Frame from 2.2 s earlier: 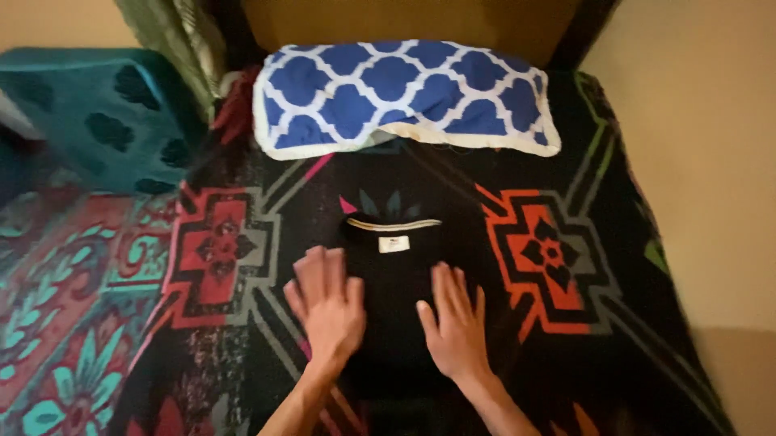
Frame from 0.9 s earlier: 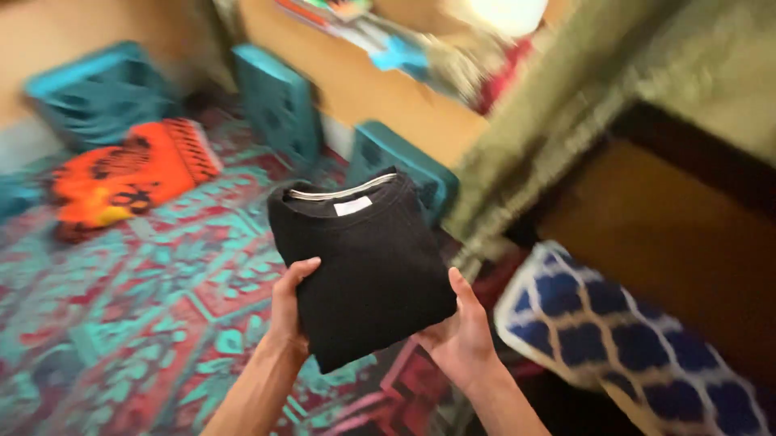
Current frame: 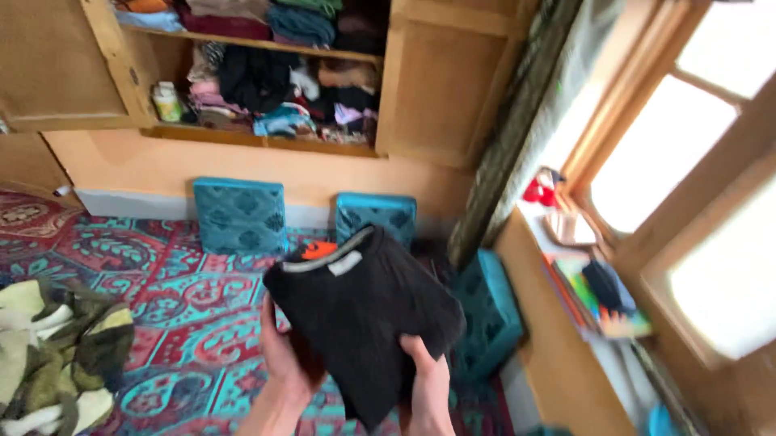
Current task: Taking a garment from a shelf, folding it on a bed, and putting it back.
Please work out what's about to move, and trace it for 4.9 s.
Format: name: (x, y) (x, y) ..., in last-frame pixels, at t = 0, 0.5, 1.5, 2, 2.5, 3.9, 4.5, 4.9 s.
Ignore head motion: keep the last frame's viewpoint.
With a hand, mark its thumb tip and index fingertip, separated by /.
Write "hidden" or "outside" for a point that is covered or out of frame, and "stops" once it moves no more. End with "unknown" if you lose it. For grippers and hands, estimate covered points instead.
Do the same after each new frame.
folded black sweater: (364, 317) (322, 195) (341, 30) outside stops
left hand: (272, 296)/(324, 291) (200, 156)/(259, 155) (322, 28)/(325, 28) (352, 17)/(350, 16) (347, 0)/(350, 7) (365, 1)/outside (366, 7)/(367, 2) (369, 16)/(370, 2)
right hand: (407, 339)/(412, 328) (369, 201)/(361, 208) (363, 27)/(370, 32) outside outside (368, 2)/outside (369, 9)/(374, 2) (374, 43)/(377, 32)

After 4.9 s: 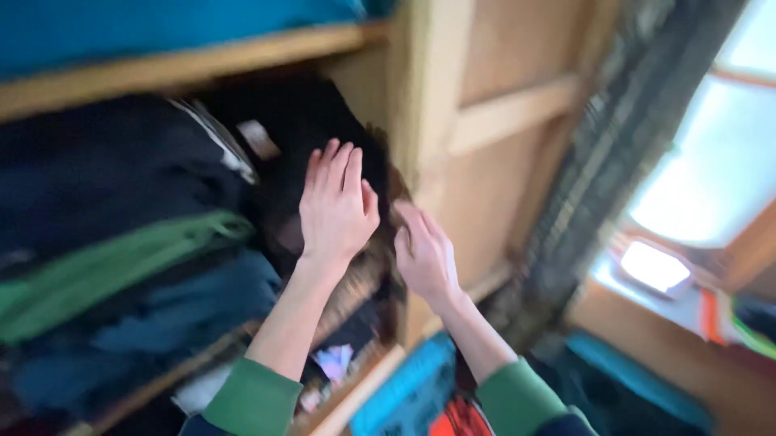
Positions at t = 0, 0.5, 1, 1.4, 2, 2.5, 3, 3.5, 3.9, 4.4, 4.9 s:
reddish-brown cupboard door with stickers: (509, 115) (509, 115) (509, 115) (509, 115) (523, 83) (662, 114) outside outside hidden hidden hidden
left hand: (361, 182)/(355, 152) (492, 326)/(488, 287) (543, 248)/(543, 211) (531, 146)/(555, 86) (539, 138)/(544, 94) (598, 200)/(602, 136) outside unknown
right hand: (401, 230)/(393, 204) (538, 328)/(550, 295) (613, 276)/(619, 248) (631, 196)/(640, 169) (633, 155)/(644, 121) (746, 183)/(754, 142) outside unknown

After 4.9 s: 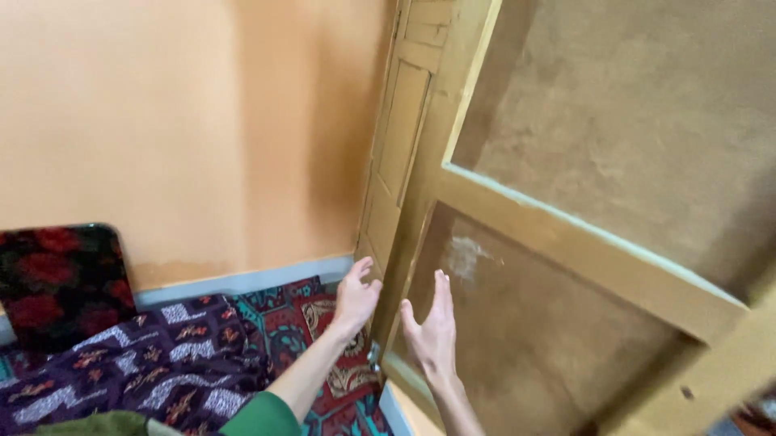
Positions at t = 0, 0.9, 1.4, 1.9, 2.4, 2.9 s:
golden-brown cupboard door with poster and latch: (582, 230) (550, 279) outside hidden outside outside
left hand: (377, 283)/(370, 257) (348, 314)/(357, 276) (236, 427)/(299, 408) unknown
right hand: (408, 303)/(439, 272) (350, 337)/(393, 317) outside outside unknown

